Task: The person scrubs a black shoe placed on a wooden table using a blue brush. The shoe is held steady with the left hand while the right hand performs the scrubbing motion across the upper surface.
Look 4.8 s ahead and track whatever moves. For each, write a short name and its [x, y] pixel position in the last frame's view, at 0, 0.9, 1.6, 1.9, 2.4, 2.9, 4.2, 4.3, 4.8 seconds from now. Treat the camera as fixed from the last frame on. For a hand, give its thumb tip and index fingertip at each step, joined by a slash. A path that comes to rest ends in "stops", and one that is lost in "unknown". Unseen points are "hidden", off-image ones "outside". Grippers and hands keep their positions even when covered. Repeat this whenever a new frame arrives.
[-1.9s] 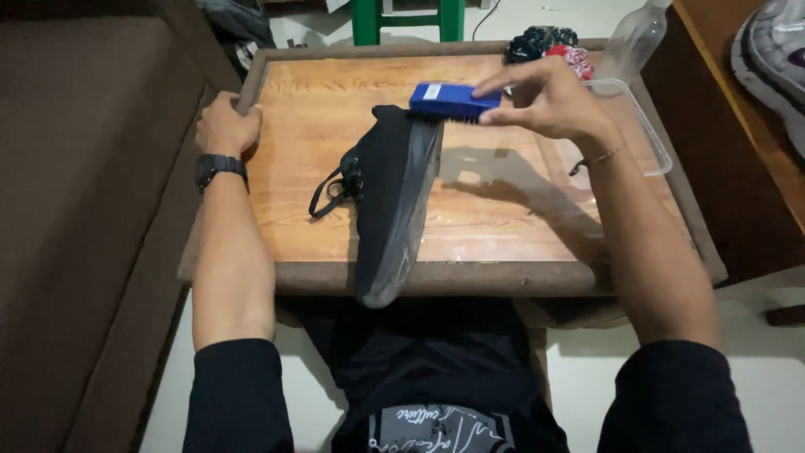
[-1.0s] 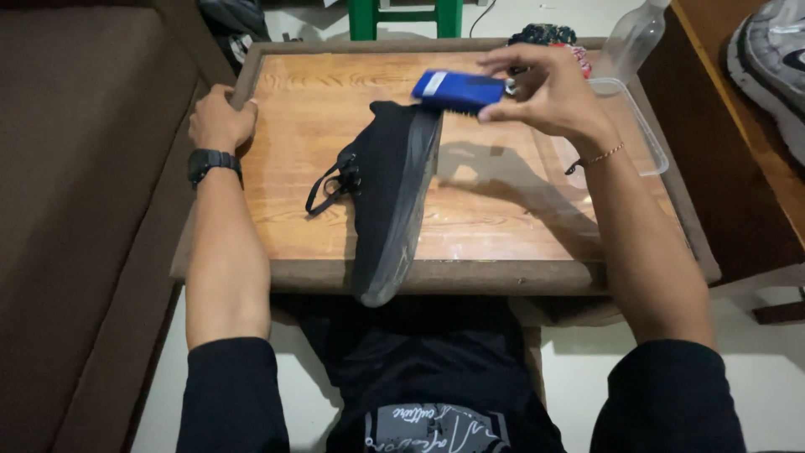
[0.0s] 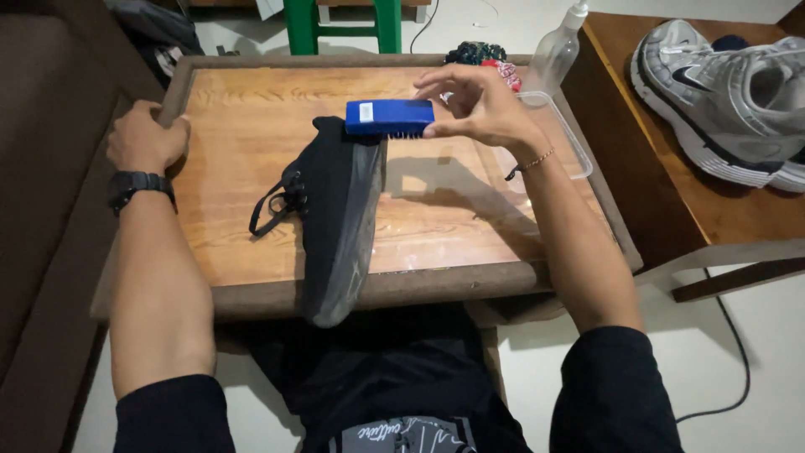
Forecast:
blue scrubbing brush: [390, 117] [385, 122] [378, 121] [380, 118] [379, 124] [380, 126] [379, 144] [378, 131] [380, 136]
right hand: [427, 138]/[419, 88] [429, 141]/[416, 86] [419, 136]/[408, 98] [419, 139]/[409, 109] [422, 144]/[411, 126] [424, 142]/[413, 126] [428, 165]/[403, 110] [418, 151]/[404, 100] [425, 149]/[412, 106]

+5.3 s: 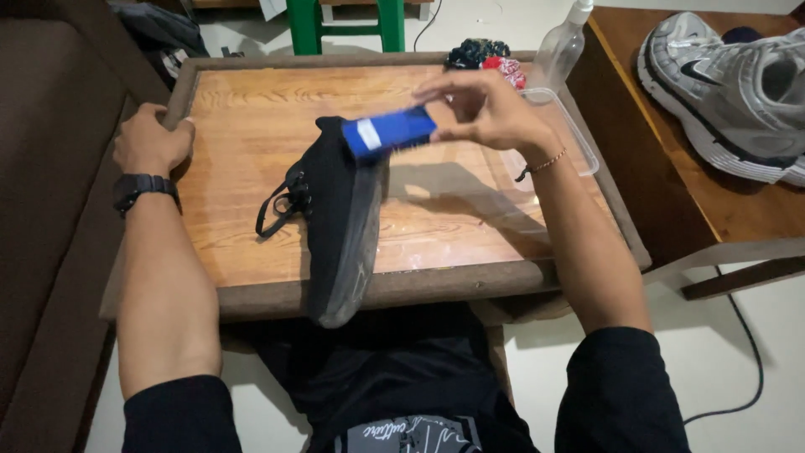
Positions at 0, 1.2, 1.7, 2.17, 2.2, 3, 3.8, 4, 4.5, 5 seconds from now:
blue scrubbing brush: [390, 131] [387, 121] [392, 112] [390, 119] [392, 111] [394, 131] [400, 112] [393, 124] [390, 140] [432, 179]
left hand: [188, 127]/[164, 115] [218, 103]/[213, 93] [215, 122]/[198, 96] [211, 123]/[197, 100] stops
right hand: [433, 142]/[417, 98] [434, 142]/[419, 106] [433, 137]/[423, 102] [432, 136]/[420, 99] [429, 133]/[421, 94] [443, 138]/[428, 101] [438, 132]/[428, 97] [437, 136]/[423, 102] [442, 139]/[421, 35] [415, 184]/[402, 87]

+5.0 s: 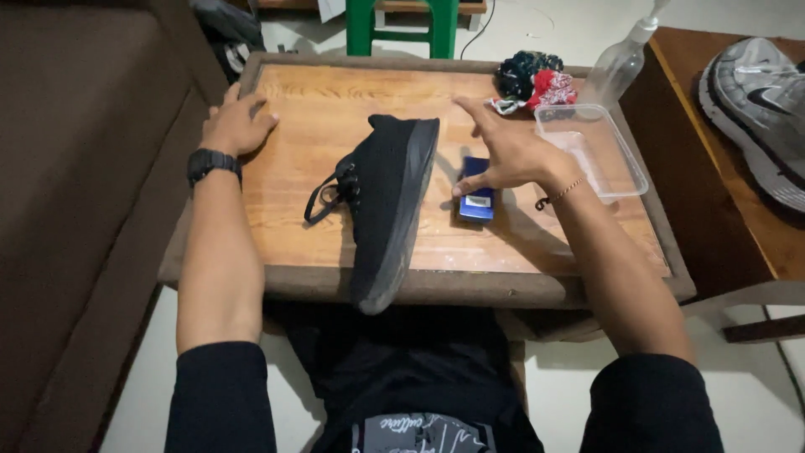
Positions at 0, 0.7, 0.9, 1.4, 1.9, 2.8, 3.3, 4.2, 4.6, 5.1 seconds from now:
blue scrubbing brush: [475, 190] [451, 132] [430, 129] [434, 116] [437, 121] [441, 121] [443, 112] [442, 128] [445, 134] [452, 124]
right hand: [458, 193]/[456, 99] [454, 106]/[453, 99] [440, 160]/[441, 99] [458, 133]/[452, 92] [463, 129]/[464, 97] [465, 130]/[469, 100] [467, 110]/[458, 101] [475, 141]/[471, 121] [481, 154]/[474, 122] [486, 148]/[481, 114]

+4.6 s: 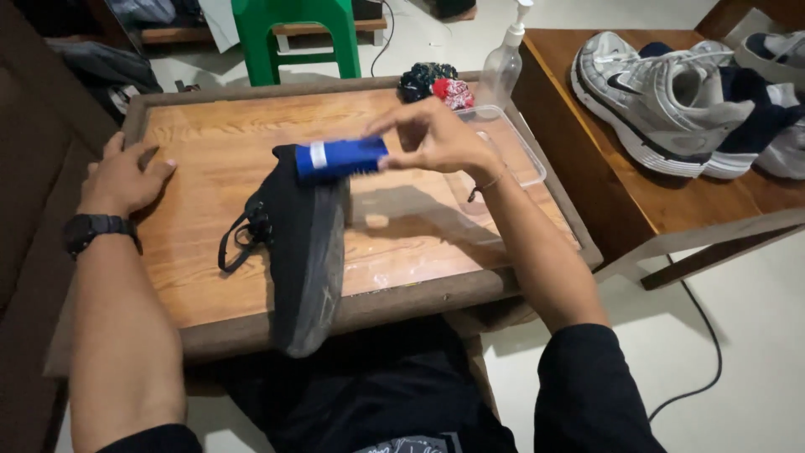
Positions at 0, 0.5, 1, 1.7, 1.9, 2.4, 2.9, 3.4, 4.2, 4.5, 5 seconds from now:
blue scrubbing brush: [342, 157] [348, 147] [348, 159] [348, 149] [351, 157] [349, 154] [349, 142] [348, 141] [345, 160] [342, 149] [347, 135]
left hand: [168, 166]/[152, 147] [158, 164]/[137, 146] stops
right hand: [383, 170]/[370, 141] [388, 164]/[377, 132] [390, 169]/[375, 131] [386, 157]/[372, 114] [390, 160]/[374, 124] [388, 156]/[369, 120] [385, 154]/[374, 122] [384, 159]/[368, 109] [387, 165]/[370, 124] [382, 154]/[369, 120] [383, 146]/[373, 115]

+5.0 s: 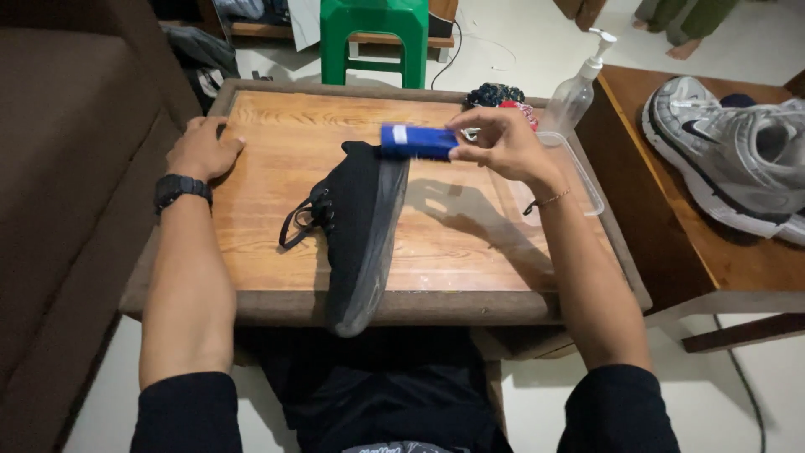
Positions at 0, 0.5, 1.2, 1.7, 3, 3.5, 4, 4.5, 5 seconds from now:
blue scrubbing brush: [419, 141] [421, 137] [417, 148] [423, 145] [428, 165] [424, 167] [426, 149] [420, 160] [418, 162]
right hand: [450, 156]/[447, 126] [450, 154]/[447, 131] [451, 161]/[449, 143] [456, 162]/[453, 139] [460, 172]/[451, 148] [459, 180]/[447, 153] [460, 158]/[453, 133] [449, 173]/[439, 136] [448, 179]/[440, 142]

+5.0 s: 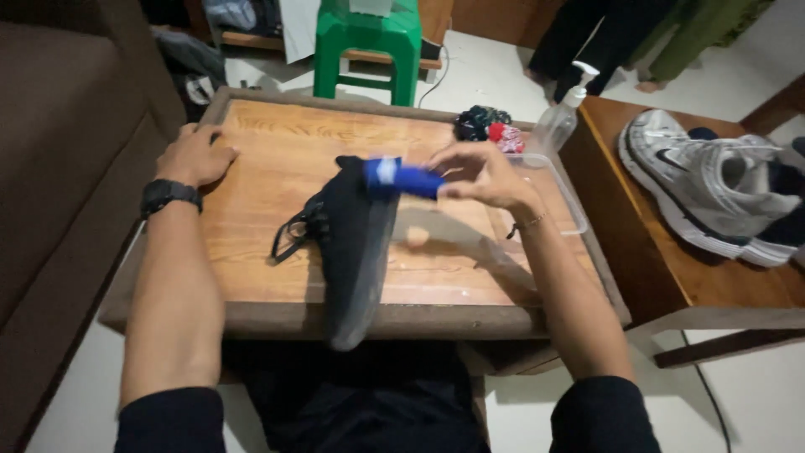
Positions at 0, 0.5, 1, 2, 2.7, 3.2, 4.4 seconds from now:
blue scrubbing brush: [404, 179] [394, 176] [400, 171] [412, 156] [413, 159] [409, 166] [415, 156]
right hand: [432, 195]/[425, 160] [418, 212]/[403, 161] [422, 193]/[411, 164] [437, 178]/[429, 162] [441, 178]/[433, 162] [447, 190]/[435, 162] [448, 179]/[444, 149]

